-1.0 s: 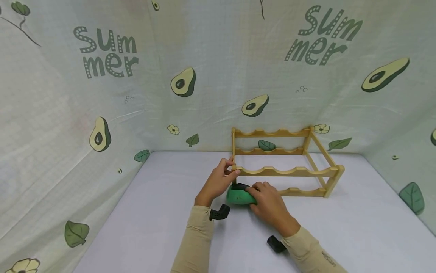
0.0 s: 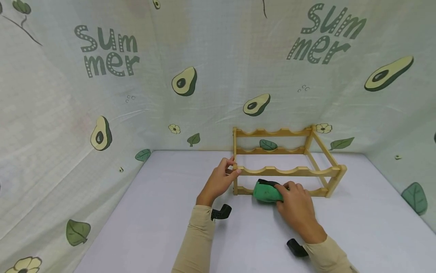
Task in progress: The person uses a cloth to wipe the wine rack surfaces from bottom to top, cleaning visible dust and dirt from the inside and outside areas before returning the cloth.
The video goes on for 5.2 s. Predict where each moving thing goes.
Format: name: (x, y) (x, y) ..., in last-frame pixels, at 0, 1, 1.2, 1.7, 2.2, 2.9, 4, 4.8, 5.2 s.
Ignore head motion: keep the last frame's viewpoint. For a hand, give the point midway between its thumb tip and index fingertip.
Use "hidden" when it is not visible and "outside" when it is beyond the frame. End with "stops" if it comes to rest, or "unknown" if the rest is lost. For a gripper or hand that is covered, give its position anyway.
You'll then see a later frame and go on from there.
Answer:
green cloth with black trim: (267, 192) (295, 190) (303, 190) (311, 190) (315, 192) (321, 190) (346, 181) (349, 182) (346, 185)
right hand: (281, 196) (311, 196) (319, 196) (327, 196) (331, 196) (339, 194) (367, 186) (365, 189) (362, 192)

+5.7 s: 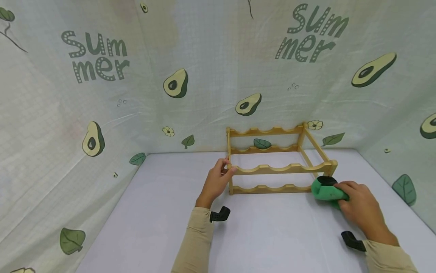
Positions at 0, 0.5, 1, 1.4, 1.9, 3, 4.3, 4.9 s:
green cloth with black trim: (328, 190) (322, 193) (334, 182) (341, 176) (331, 174) (303, 172) (278, 173) (271, 171)
right hand: (344, 195) (340, 198) (354, 188) (359, 184) (349, 182) (319, 178) (292, 180) (283, 177)

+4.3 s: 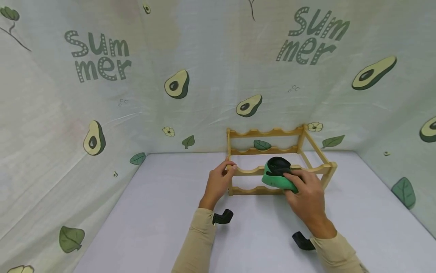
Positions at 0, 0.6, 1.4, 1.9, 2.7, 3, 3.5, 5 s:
green cloth with black trim: (278, 174) (271, 172) (263, 172) (256, 173) (240, 174) (247, 173) (260, 173) (290, 169)
right hand: (292, 181) (283, 179) (275, 178) (267, 179) (250, 179) (257, 178) (271, 178) (304, 175)

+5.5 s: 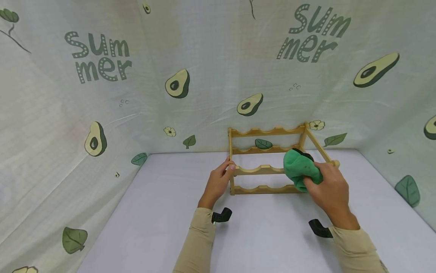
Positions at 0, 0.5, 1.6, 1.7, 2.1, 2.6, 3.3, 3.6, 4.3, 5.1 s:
green cloth with black trim: (300, 168) (313, 168) (335, 160) (332, 159) (325, 152) (305, 147) (286, 150) (281, 154) (262, 158) (241, 163)
wooden wine rack: (279, 159) (279, 159) (279, 161) (279, 161) (280, 164) (283, 170) (284, 174) (284, 176) stops
left hand: (237, 167) (240, 168) (238, 169) (238, 169) (237, 171) (237, 177) (236, 182) stops
right hand: (316, 172) (330, 171) (349, 163) (348, 161) (340, 154) (316, 145) (295, 147) (289, 151) (271, 155) (248, 160)

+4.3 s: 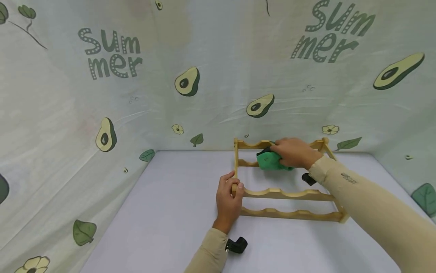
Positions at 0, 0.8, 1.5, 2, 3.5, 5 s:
green cloth with black trim: (271, 160) (250, 165) (249, 167) (250, 168) (268, 169) (286, 166)
right hand: (281, 157) (256, 161) (255, 164) (259, 165) (277, 168) (293, 164)

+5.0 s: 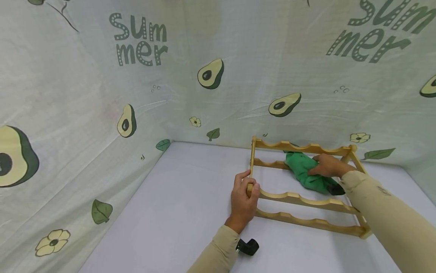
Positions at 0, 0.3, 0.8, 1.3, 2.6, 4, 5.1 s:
green cloth with black trim: (307, 171) (309, 172) (313, 173) (306, 174) (309, 173) (315, 174) (294, 173)
right hand: (315, 169) (319, 173) (324, 173) (311, 178) (320, 172) (318, 172) (293, 173)

